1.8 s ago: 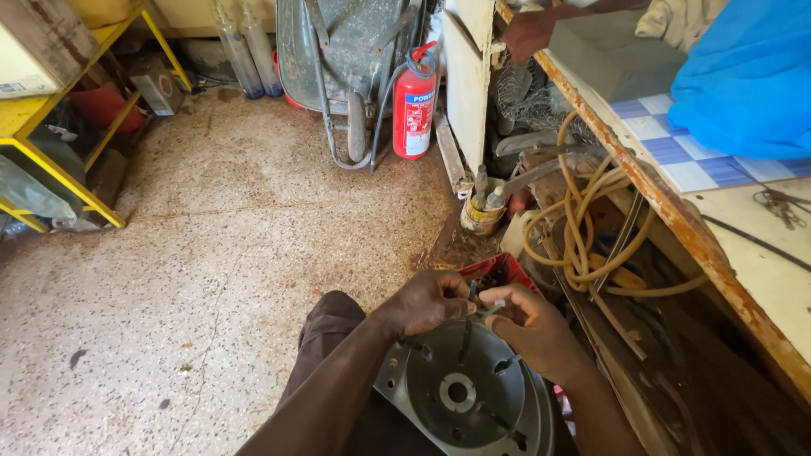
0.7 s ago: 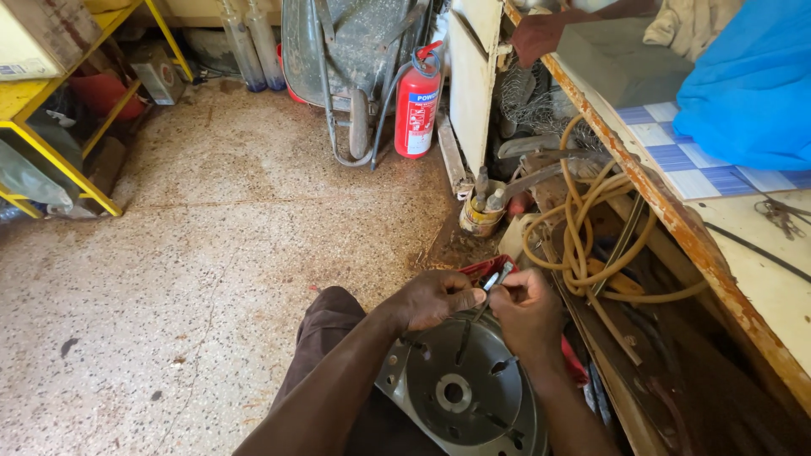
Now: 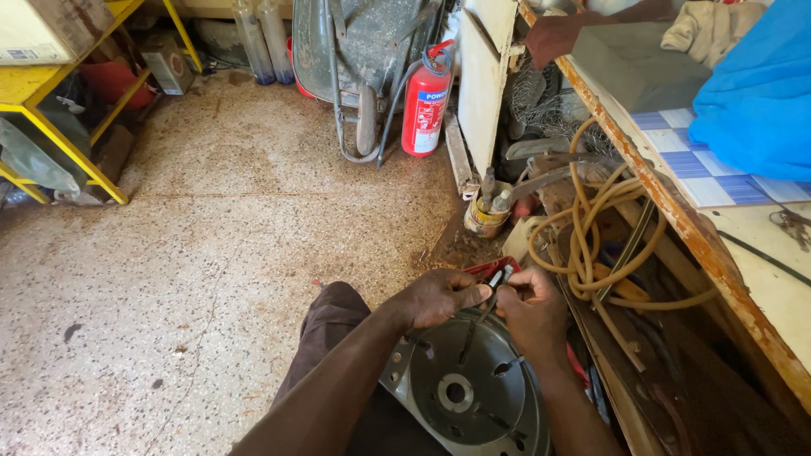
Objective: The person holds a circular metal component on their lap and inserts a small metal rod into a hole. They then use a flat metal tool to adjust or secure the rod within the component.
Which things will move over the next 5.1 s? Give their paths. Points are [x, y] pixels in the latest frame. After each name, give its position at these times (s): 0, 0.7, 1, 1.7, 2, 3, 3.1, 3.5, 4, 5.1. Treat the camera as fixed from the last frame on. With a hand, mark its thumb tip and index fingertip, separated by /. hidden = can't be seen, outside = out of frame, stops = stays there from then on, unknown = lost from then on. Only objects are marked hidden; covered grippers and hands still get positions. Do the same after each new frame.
left hand: [490, 288]/[476, 310] [481, 287]/[471, 307] [483, 285]/[476, 305] [474, 312]/[480, 302] [477, 292]/[476, 300] [472, 289]/[473, 300] [472, 290]/[473, 301] [472, 291]/[473, 301] [476, 293]/[476, 300] [467, 291]/[468, 302]
right hand: [504, 290]/[508, 284] [502, 281]/[502, 281] [498, 280]/[498, 279] [497, 284]/[505, 275] [497, 285]/[502, 278] [497, 282]/[496, 276] [499, 283]/[496, 272] [498, 284]/[493, 275] [497, 283]/[494, 279] [478, 292]/[480, 278]

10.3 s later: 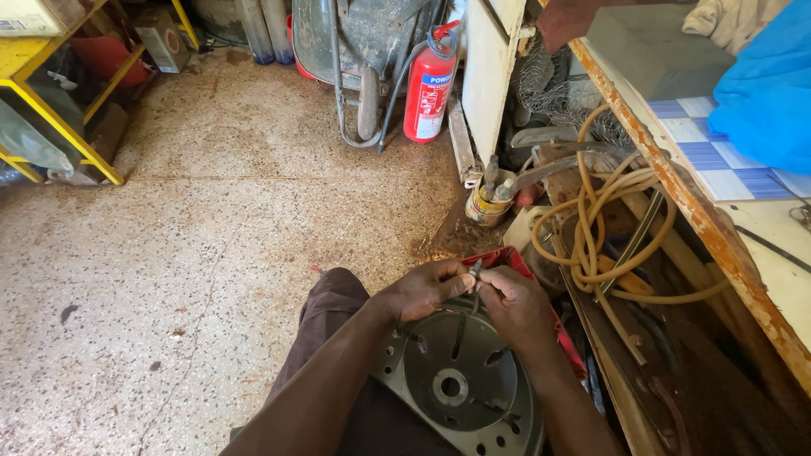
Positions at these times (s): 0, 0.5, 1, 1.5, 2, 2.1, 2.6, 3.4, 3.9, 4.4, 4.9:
left hand: [470, 280]/[470, 289] [473, 283]/[473, 280] [479, 261]/[488, 248] [480, 264]/[483, 260] [468, 288]/[467, 286] [468, 288]/[467, 286] [466, 294]/[466, 290] [471, 256]/[473, 264] [480, 251]/[474, 268] [478, 267]/[475, 273] [481, 274]/[477, 274]
right hand: [481, 284]/[475, 277] [484, 259]/[479, 253] [479, 254]/[480, 254] [484, 246]/[488, 253] [487, 296]/[488, 290] [489, 305]/[487, 298] [473, 300]/[477, 294] [477, 256]/[479, 260] [488, 248]/[482, 254] [481, 237]/[478, 240] [479, 247]/[473, 249]

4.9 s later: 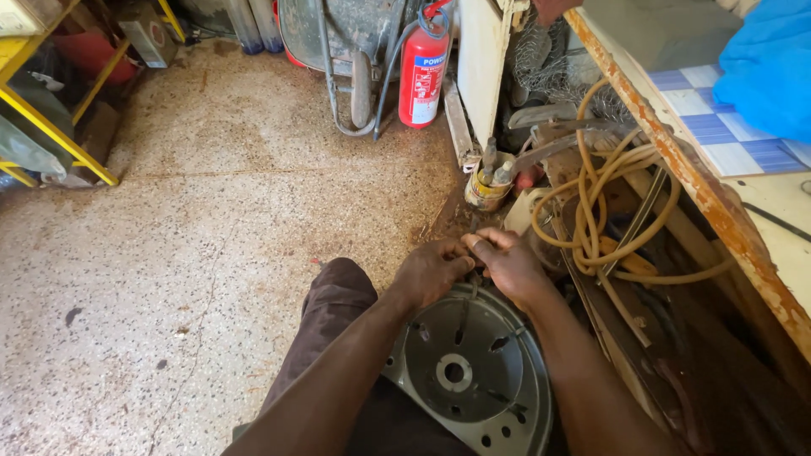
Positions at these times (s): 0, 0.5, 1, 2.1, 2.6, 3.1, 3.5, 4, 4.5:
thin dark metal rod with silver tip: [478, 271] [478, 257] [481, 248] [480, 283] [477, 282] [477, 286] [473, 282] [472, 283] [477, 296]
left hand: [476, 264]/[473, 264] [478, 266]/[473, 265] [478, 255]/[475, 256] [466, 287]/[467, 276] [454, 289]/[462, 281] [463, 288]/[462, 282] [464, 288]/[461, 283] [469, 280]/[468, 278] [460, 284]/[463, 281]
right hand: [474, 236]/[469, 237] [478, 228]/[473, 227] [479, 217]/[477, 214] [479, 299]/[479, 293] [478, 293]/[480, 288] [479, 289]/[478, 284] [474, 288]/[470, 284] [474, 298]/[480, 282] [456, 337]/[479, 352]

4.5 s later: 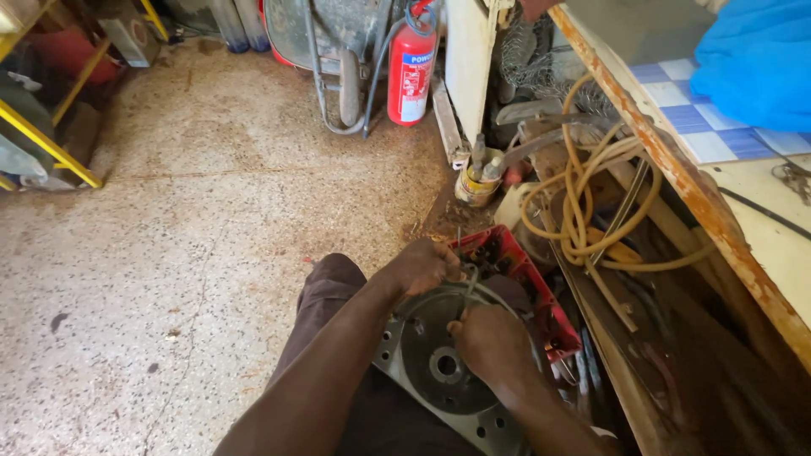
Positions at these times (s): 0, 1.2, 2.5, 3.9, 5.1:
thin dark metal rod with silver tip: [470, 286] [465, 283] [470, 271] [482, 246] [477, 242]
left hand: [454, 275]/[456, 273] [461, 276]/[436, 284] [476, 258]/[472, 259] [487, 278]/[490, 274] [485, 264]/[478, 268]
right hand: [451, 326]/[474, 340] [460, 306]/[452, 319] [481, 239]/[479, 256] [485, 209]/[480, 223] [490, 251]/[481, 255]

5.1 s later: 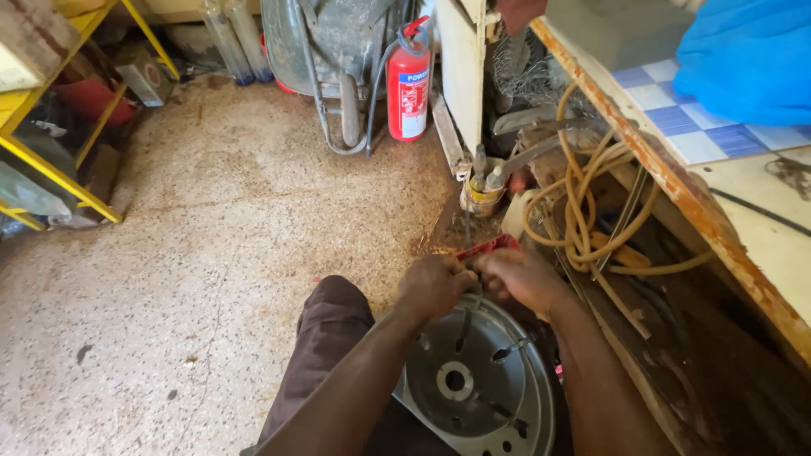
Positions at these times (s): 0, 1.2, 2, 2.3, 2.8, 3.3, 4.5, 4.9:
round grey metal plate with holes: [459, 375] [445, 382] [443, 377] [447, 332] [427, 331] [426, 339] [462, 363] [470, 375]
thin dark metal rod with silver tip: [470, 258] [453, 283] [466, 284] [489, 270] [479, 277] [484, 283] [469, 273] [466, 278]
left hand: [479, 280]/[473, 284] [451, 287]/[450, 292] [466, 293]/[466, 290] [442, 250]/[441, 246] [424, 248]/[424, 242] [400, 257]/[411, 245] [488, 300]/[455, 287] [486, 306]/[468, 294]
right hand: [482, 267]/[475, 272] [450, 254]/[465, 284] [460, 259]/[459, 256] [503, 311]/[493, 302] [480, 309]/[477, 299] [480, 311]/[499, 321] [457, 237]/[449, 244] [447, 242]/[452, 255]

